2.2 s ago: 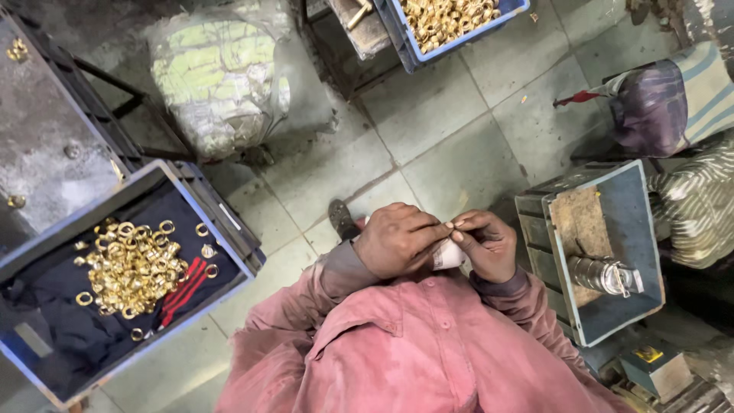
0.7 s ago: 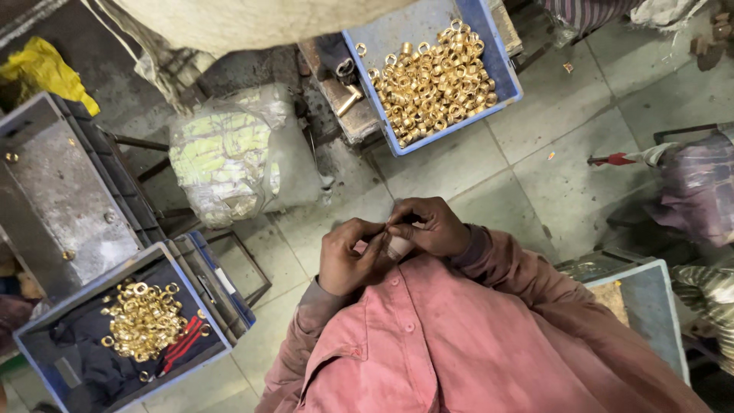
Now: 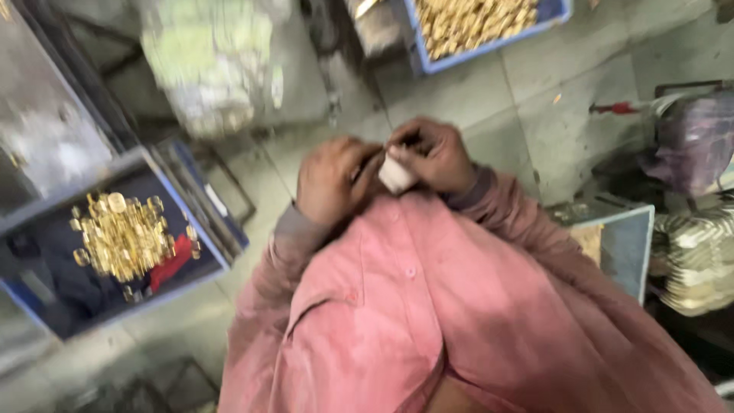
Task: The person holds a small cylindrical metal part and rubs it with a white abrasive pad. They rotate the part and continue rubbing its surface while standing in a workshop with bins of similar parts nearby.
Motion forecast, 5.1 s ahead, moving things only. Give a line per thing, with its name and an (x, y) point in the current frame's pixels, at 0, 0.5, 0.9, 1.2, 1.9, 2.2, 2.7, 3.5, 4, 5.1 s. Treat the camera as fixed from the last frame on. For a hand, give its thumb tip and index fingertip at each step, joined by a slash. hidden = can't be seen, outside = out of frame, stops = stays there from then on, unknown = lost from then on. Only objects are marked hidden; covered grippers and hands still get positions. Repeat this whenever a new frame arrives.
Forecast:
rolled red sandpaper strip with white backing: (395, 170) (373, 169) (384, 166) (388, 163) (387, 163) (388, 156) (382, 155) (381, 158) (385, 161) (380, 151)
left hand: (381, 161)/(379, 150) (355, 162)/(348, 154) (367, 160)/(360, 151) (370, 155)/(362, 154) (367, 159)/(362, 146) (370, 155)/(368, 142) (360, 155)/(360, 144) (357, 166)/(358, 149) (364, 167)/(362, 152) (364, 150)/(362, 141)
right hand: (395, 151)/(396, 142) (377, 152)/(373, 148) (387, 143)/(386, 144) (388, 141)/(385, 140) (388, 141)/(386, 138) (388, 135)/(385, 131) (386, 137)/(384, 131) (391, 144)/(388, 138) (393, 146)/(393, 138) (390, 142)/(386, 127)

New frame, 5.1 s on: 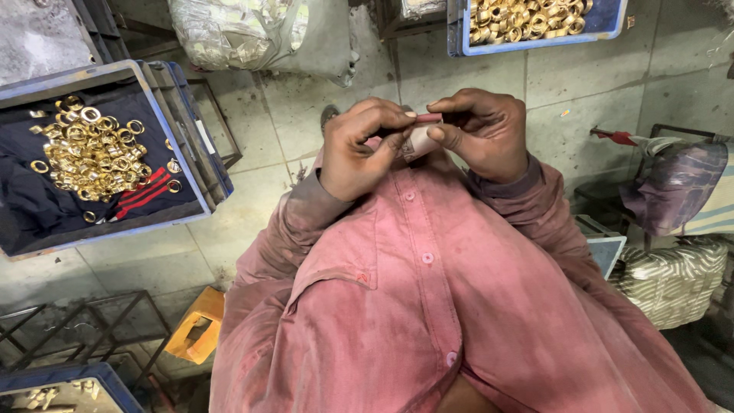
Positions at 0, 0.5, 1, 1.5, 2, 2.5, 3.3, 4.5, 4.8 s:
rolled red sandpaper strip with white backing: (421, 134) (426, 134) (425, 130) (424, 130) (421, 131) (424, 132) (428, 131) (434, 132) (440, 124)
left hand: (405, 129)/(407, 120) (411, 135)/(419, 114) (413, 125)/(415, 108) (399, 126)/(406, 119) (399, 134)/(405, 122) (408, 134)/(414, 119) (419, 130)/(418, 116) (420, 125)/(421, 114) (428, 115)/(430, 103)
right hand: (433, 127)/(433, 109) (434, 113)/(437, 104) (439, 116)/(444, 107) (442, 128)/(445, 94) (435, 126)/(435, 108) (437, 124)/(445, 115) (444, 122)/(454, 119) (454, 112)/(450, 102) (456, 112)/(453, 89)

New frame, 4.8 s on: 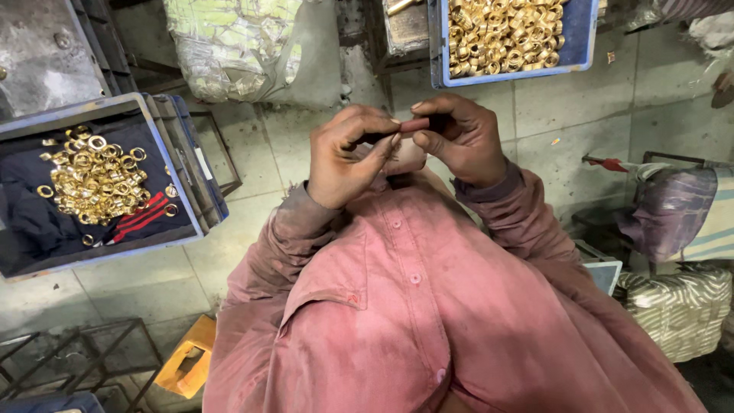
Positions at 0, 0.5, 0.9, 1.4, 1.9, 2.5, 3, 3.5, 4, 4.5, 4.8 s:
rolled red sandpaper strip with white backing: (406, 146) (423, 144) (416, 143) (370, 177) (276, 232) (221, 274) (254, 249) (278, 237) (286, 212) (287, 225) (285, 230)
left hand: (394, 137)/(393, 126) (418, 130)/(415, 120) (406, 133)/(402, 116) (356, 175)/(350, 165) (252, 235)/(243, 224) (205, 282)/(195, 280) (240, 250)/(228, 244) (264, 239)/(258, 236) (270, 212)/(259, 204) (270, 226)/(269, 226) (267, 238)/(261, 232)
right hand: (421, 135)/(417, 114) (438, 116)/(435, 112) (418, 103)/(417, 101) (368, 143)/(360, 129) (270, 196)/(263, 187) (223, 254)/(208, 246) (249, 234)/(239, 227) (274, 224)/(261, 221) (276, 194)/(269, 189) (280, 205)/(266, 201) (281, 209)/(273, 202)

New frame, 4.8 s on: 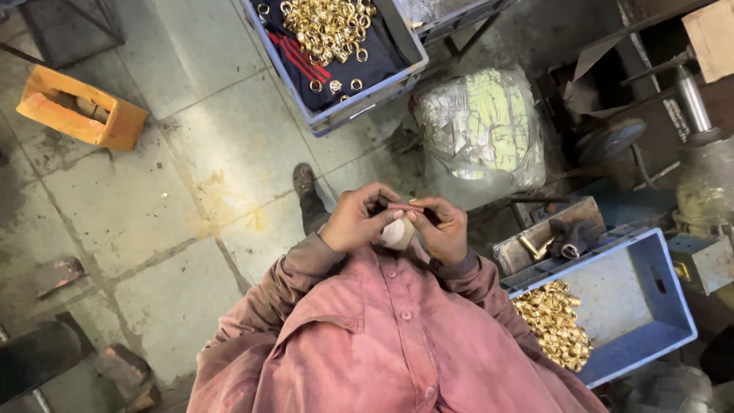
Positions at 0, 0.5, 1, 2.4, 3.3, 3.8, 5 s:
rolled red sandpaper strip with white backing: (398, 226) (392, 224) (401, 222) (392, 226) (397, 224) (407, 231) (402, 201)
left hand: (398, 215)/(397, 208) (391, 209)/(388, 205) (399, 215)/(401, 203) (391, 218)/(388, 205) (394, 217)/(395, 207) (408, 223)/(408, 215) (405, 188)/(408, 179)
right hand: (410, 216)/(413, 208) (406, 212)/(406, 202) (414, 213)/(417, 205) (406, 221)/(410, 207) (410, 225)/(419, 201) (472, 169)/(424, 153) (417, 188)/(419, 179)

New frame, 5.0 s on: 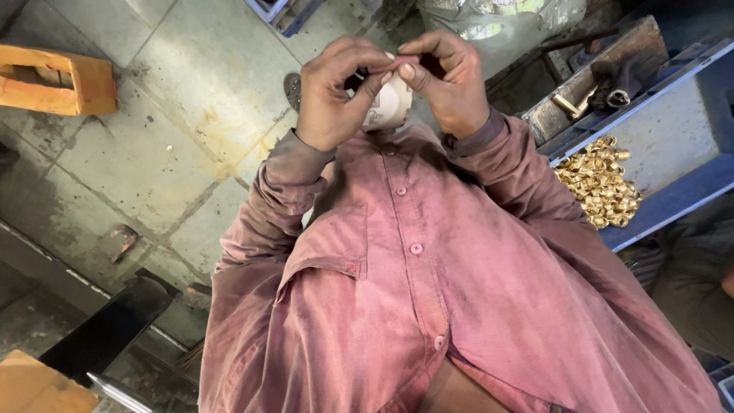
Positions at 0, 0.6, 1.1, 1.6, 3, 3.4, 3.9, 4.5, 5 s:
rolled red sandpaper strip with white backing: (390, 92) (383, 99) (384, 102) (381, 108) (390, 116) (401, 109) stops
left hand: (389, 74)/(389, 60) (386, 75)/(379, 50) (385, 86)/(380, 66) (386, 92)/(379, 67) (385, 111)/(375, 72) (398, 109)/(380, 67) (393, 102)/(388, 84) (334, 52)/outside (354, 28)/outside
right hand: (406, 68)/(408, 54) (399, 74)/(409, 58) (406, 75)/(402, 59) (395, 91)/(402, 76) (410, 89)/(402, 80) (420, 92)/(419, 73) (421, 90)/(419, 69) (405, 97)/(406, 80) (394, 106)/(395, 90)

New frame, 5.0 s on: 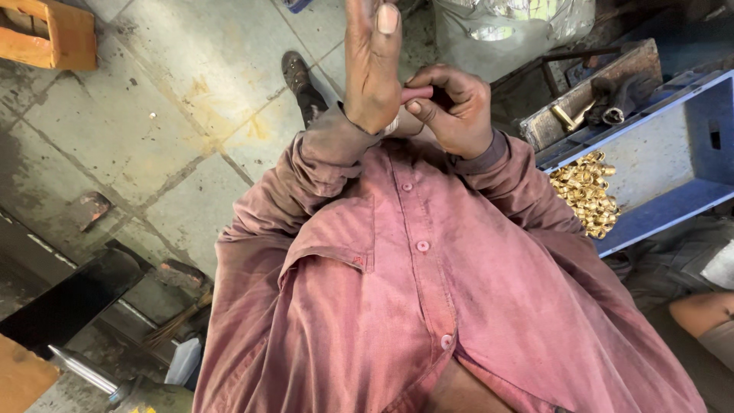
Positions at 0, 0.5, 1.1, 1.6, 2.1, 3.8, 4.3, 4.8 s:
rolled red sandpaper strip with white backing: (411, 107) (410, 101) (398, 103) (393, 98) (432, 101) hidden (436, 43) (439, 27)
left hand: (384, 20)/outside (389, 32)/outside (362, 47)/outside (349, 26)/outside (423, 98)/(426, 69) unknown
right hand: (409, 104)/(412, 87) (400, 100)/(404, 84) (392, 109)/(388, 91) (390, 101)/(389, 84) (450, 86)/(448, 65) unknown

